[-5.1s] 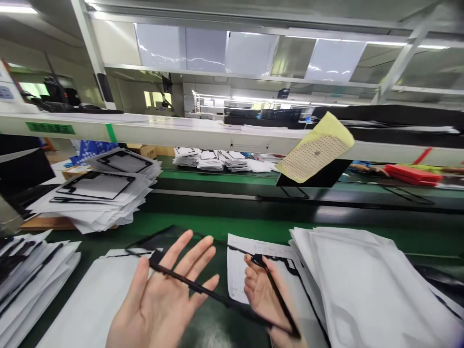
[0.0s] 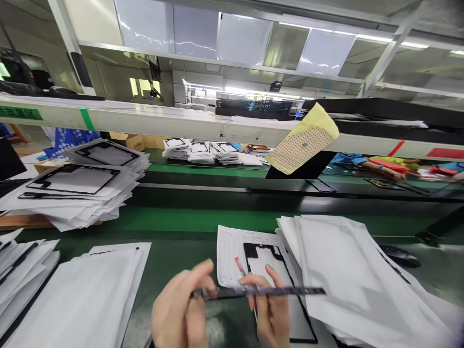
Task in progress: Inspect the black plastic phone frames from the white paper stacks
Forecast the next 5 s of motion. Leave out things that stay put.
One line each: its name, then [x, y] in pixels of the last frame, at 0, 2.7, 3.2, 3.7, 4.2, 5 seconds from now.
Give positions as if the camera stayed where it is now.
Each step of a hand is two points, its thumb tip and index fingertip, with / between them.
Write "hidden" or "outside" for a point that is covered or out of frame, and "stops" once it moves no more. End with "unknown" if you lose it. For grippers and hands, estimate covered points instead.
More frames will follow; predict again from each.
black plastic phone frame: [243, 295] [183, 274] [218, 256] [224, 263] [238, 259] [167, 259]
left hand: [191, 287]/[205, 264] [151, 228]/[158, 235] [180, 246]/[184, 248] [178, 252]/[180, 243] [173, 254]/[179, 245] unknown
right hand: [263, 286]/[259, 270] [277, 307]/[257, 326] [287, 260]/[269, 257] outside/[265, 266] [336, 315]/[276, 260] [253, 259]/[235, 283]

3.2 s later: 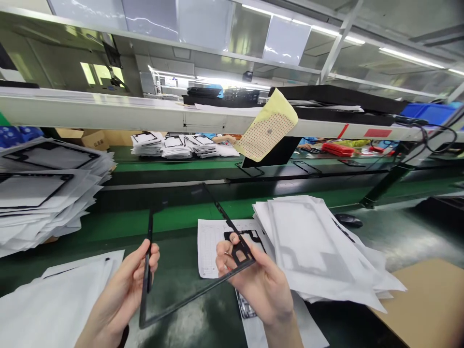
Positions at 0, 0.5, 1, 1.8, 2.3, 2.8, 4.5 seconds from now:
black plastic phone frame: [190, 251] [197, 257] [211, 250] [121, 268] [141, 276] [160, 268] [29, 327]
left hand: [150, 248]/[153, 250] [148, 255]/[150, 245] [142, 259]/[148, 248] unknown
right hand: [252, 244]/[236, 244] [301, 317]/[234, 253] [295, 284]/[246, 245] [217, 250]/[199, 278] [230, 263]/[218, 289] [245, 252]/[248, 277] unknown

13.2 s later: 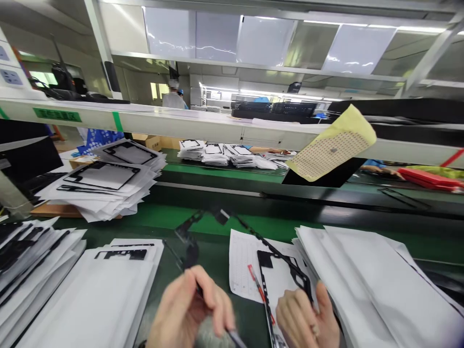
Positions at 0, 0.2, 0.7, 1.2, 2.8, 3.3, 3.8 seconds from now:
black plastic phone frame: [236, 280] [228, 280] [235, 248] [226, 252] [74, 313] [94, 313] [118, 308]
white translucent sheet: [91, 304] [91, 304] [91, 304] [91, 304] [91, 304] [57, 342] [94, 323]
stack of white sheets with black frames: [98, 298] [98, 298] [98, 298] [98, 298] [98, 298] [64, 336] [97, 311]
left hand: [190, 256]/[200, 297] [185, 234]/[188, 262] [184, 253]/[202, 246] [178, 266]/[199, 253] outside [81, 280]/[70, 278] [103, 281]/[105, 276]
right hand: [306, 280]/[312, 327] [287, 290]/[267, 320] [265, 282]/[255, 282] [256, 281]/[248, 283] [87, 332]/[109, 343] [125, 299]/[138, 280] [146, 278]/[159, 262]

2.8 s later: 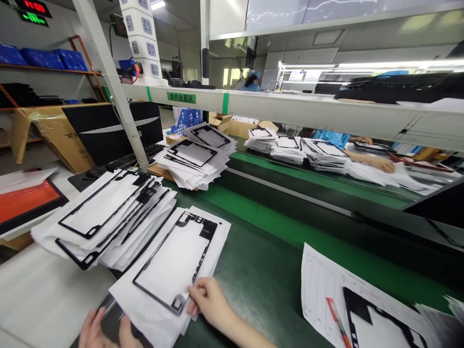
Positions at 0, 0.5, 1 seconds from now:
black plastic phone frame: [176, 259] [181, 263] [203, 273]
white translucent sheet: [168, 273] [174, 278] [200, 285]
stack of white sheets with black frames: [173, 273] [178, 276] [201, 275]
left hand: [127, 303]/[103, 300] [174, 233]/[168, 228] [199, 247]/[195, 241]
right hand: [186, 281]/[194, 296] [203, 266]/[210, 254] [223, 259]/[230, 248]

